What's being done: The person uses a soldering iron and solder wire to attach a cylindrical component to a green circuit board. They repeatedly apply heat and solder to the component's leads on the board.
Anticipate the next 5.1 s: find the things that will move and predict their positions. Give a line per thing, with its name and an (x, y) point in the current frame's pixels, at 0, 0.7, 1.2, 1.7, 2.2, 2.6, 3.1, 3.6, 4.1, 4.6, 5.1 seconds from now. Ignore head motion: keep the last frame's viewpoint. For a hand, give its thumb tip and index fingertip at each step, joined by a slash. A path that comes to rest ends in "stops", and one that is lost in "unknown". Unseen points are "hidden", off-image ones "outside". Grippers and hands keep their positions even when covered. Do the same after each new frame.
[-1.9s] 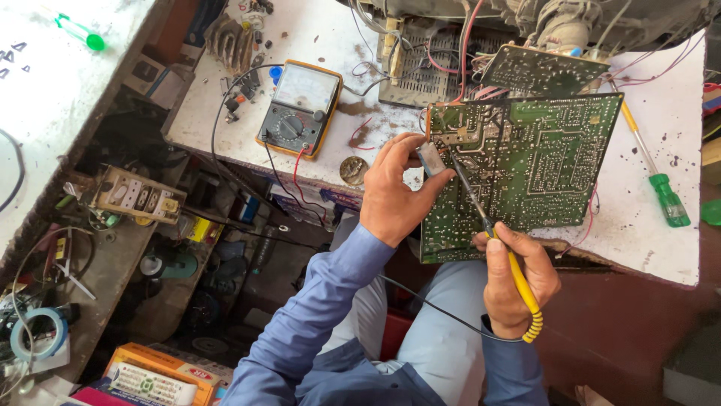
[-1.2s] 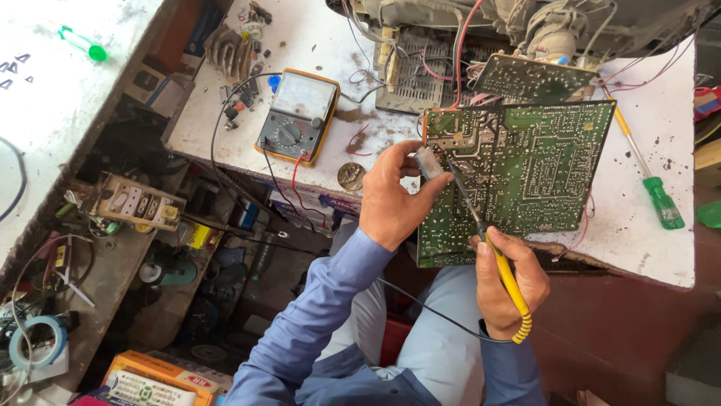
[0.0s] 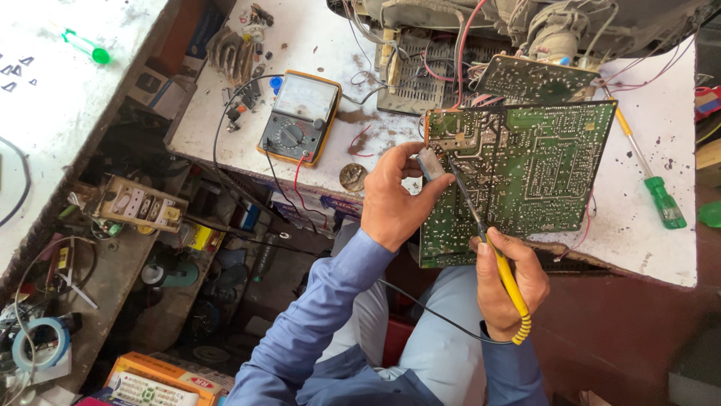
yellow-handled soldering iron: (492, 247) (492, 246) (494, 247) (494, 247) (494, 245) (550, 288) (539, 269) (510, 255) (499, 244) stops
small white tube of solder wire: (429, 165) (430, 165) (431, 165) (432, 165) (427, 167) (425, 178) (421, 192) (430, 168) stops
left hand: (450, 179)/(422, 144) (449, 180)/(421, 144) (449, 180)/(421, 145) (449, 181)/(421, 145) (449, 183)/(421, 147) (220, 335)/(222, 317) (440, 208)/(412, 170) (449, 179)/(422, 147) stops
right hand: (486, 246)/(493, 231) (485, 246)/(493, 232) (486, 248)/(493, 233) (487, 248)/(494, 233) (491, 251)/(496, 236) (560, 300)/(560, 281) (545, 278)/(549, 263) (514, 258)/(518, 243) (498, 246)/(501, 230) (495, 245)/(499, 230) (491, 244)/(498, 232)

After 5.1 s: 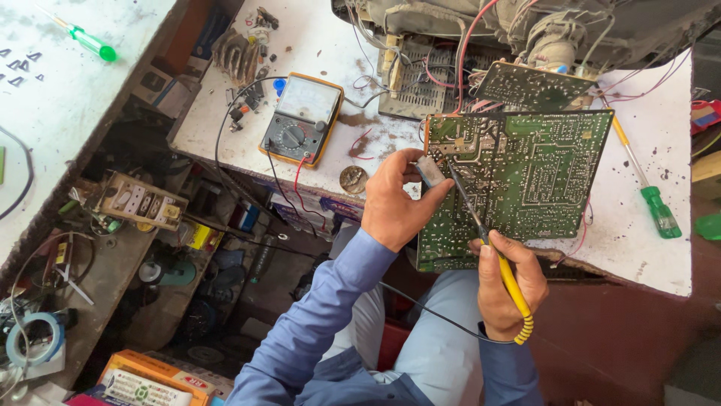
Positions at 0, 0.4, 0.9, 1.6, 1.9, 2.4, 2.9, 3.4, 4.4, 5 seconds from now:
yellow-handled soldering iron: (493, 248) (494, 248) (493, 247) (494, 247) (527, 280) (559, 284) (537, 264) (500, 250) stops
small white tube of solder wire: (429, 171) (429, 171) (430, 171) (430, 171) (377, 199) (307, 237) (434, 169) stops
left hand: (448, 184)/(420, 152) (448, 184)/(421, 153) (448, 183)/(419, 153) (449, 183)/(421, 152) (366, 220)/(347, 193) (319, 246)/(295, 227) (449, 184)/(426, 143) stops
right hand: (487, 248)/(494, 235) (487, 248)/(495, 235) (487, 248)/(493, 236) (488, 248)/(494, 235) (530, 284)/(534, 266) (571, 294)/(569, 284) (541, 270)/(544, 257) (502, 254)/(506, 240) (495, 249)/(498, 235) (488, 245)/(496, 233)

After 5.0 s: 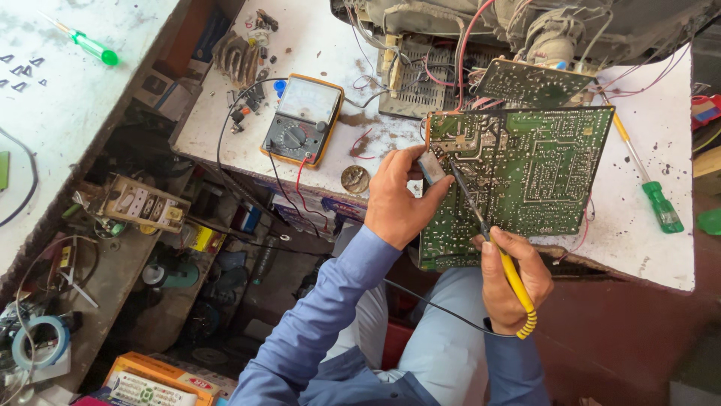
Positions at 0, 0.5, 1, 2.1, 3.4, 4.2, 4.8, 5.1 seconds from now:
yellow-handled soldering iron: (496, 245) (497, 240) (495, 239) (494, 238) (496, 241) (550, 264) (516, 245) (505, 236)
small white tube of solder wire: (430, 168) (430, 165) (429, 166) (429, 166) (429, 166) (378, 211) (439, 167) (437, 165)
left hand: (447, 179)/(424, 146) (448, 177)/(423, 147) (448, 178)/(422, 147) (447, 176)/(421, 148) (449, 179)/(424, 147) (391, 221)/(361, 194) (457, 175)/(427, 151) (456, 172)/(424, 146)
right hand: (488, 243)/(495, 231) (491, 241)/(497, 225) (490, 241)/(496, 225) (489, 241)/(495, 225) (490, 245)/(497, 228) (560, 272)/(559, 257) (518, 250)/(521, 234) (507, 240)/(509, 225)

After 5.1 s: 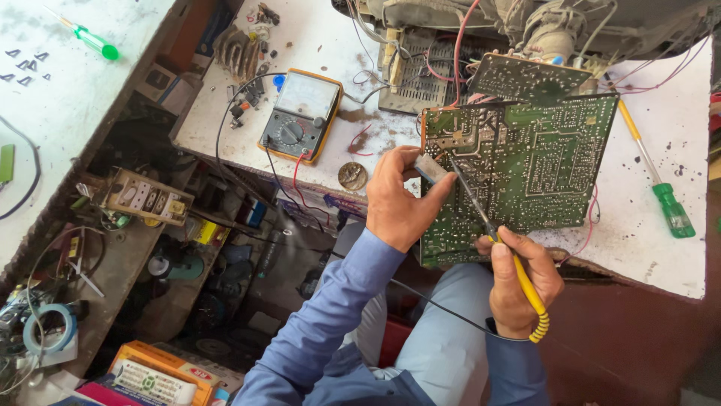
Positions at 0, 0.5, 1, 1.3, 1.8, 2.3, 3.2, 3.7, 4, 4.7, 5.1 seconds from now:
yellow-handled soldering iron: (500, 244) (497, 242) (502, 239) (502, 239) (501, 240) (577, 279) (507, 243) (492, 235) (491, 235) (463, 242) (481, 244)
small white tube of solder wire: (430, 169) (429, 169) (428, 168) (429, 167) (427, 169) (227, 340) (412, 153) (404, 129) (408, 128) (418, 139) (416, 140)
left hand: (450, 177)/(417, 150) (447, 177)/(415, 150) (447, 176)/(415, 153) (446, 177)/(414, 152) (449, 177)/(417, 152) (241, 314)/(219, 320) (432, 162)/(411, 140) (411, 137)/(405, 119) (414, 138)/(410, 116) (425, 151)/(418, 125) (424, 151)/(415, 126)
right hand: (501, 247)/(504, 231) (494, 243)/(499, 230) (497, 239)/(502, 227) (498, 239)/(502, 225) (498, 243)/(501, 227) (591, 284)/(585, 266) (526, 243)/(517, 233) (509, 234)/(499, 226) (508, 236)/(499, 229) (478, 245)/(468, 242) (495, 247)/(489, 237)

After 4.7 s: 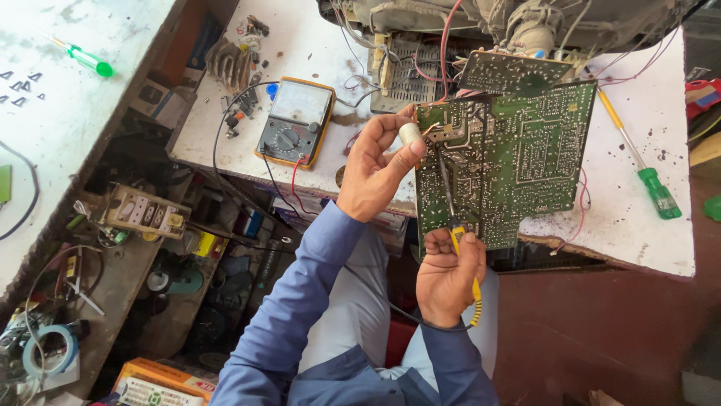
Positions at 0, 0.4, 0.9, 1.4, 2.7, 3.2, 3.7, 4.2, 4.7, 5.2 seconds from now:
yellow-handled soldering iron: (458, 236) (475, 237) (508, 243) (489, 238) (481, 234) (477, 235) (477, 234) (543, 266) (545, 260) (503, 240)
small white tube of solder wire: (411, 135) (409, 137) (422, 165) (421, 160) (418, 159) (419, 159) (419, 158) (231, 342) (413, 179) (426, 161)
left hand: (418, 146)/(410, 123) (418, 147)/(408, 123) (438, 177)/(413, 144) (438, 171)/(413, 143) (436, 169)/(408, 144) (436, 170)/(409, 143) (437, 170)/(409, 143) (228, 322)/(204, 326) (429, 194)/(402, 160) (444, 172)/(418, 141)
right hand: (473, 238)/(463, 236) (489, 239)/(483, 230) (522, 245)/(516, 233) (495, 238)/(495, 224) (478, 230)/(484, 215) (474, 235)/(479, 219) (474, 233)/(478, 219) (569, 275)/(558, 269) (559, 267)/(557, 250) (512, 245)/(513, 228)

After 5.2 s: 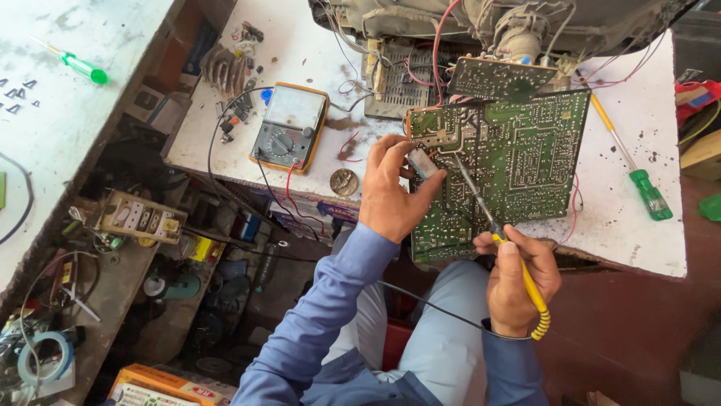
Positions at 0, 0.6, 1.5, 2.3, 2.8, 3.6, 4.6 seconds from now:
yellow-handled soldering iron: (501, 240) (488, 236) (481, 236) (486, 233) (486, 235) (563, 267) (424, 228)
small white tube of solder wire: (422, 164) (421, 162) (422, 160) (424, 159) (425, 159) (242, 276) (339, 168)
left hand: (441, 174)/(414, 144) (439, 174)/(412, 141) (440, 170)/(411, 141) (441, 170)/(412, 141) (440, 171)/(413, 142) (279, 247)/(256, 225) (350, 183)/(332, 154)
right hand: (510, 246)/(510, 229) (488, 238)/(489, 223) (475, 236)/(484, 224) (480, 237)/(489, 223) (481, 239)/(488, 225) (574, 278)/(571, 268) (418, 222)/(417, 210)

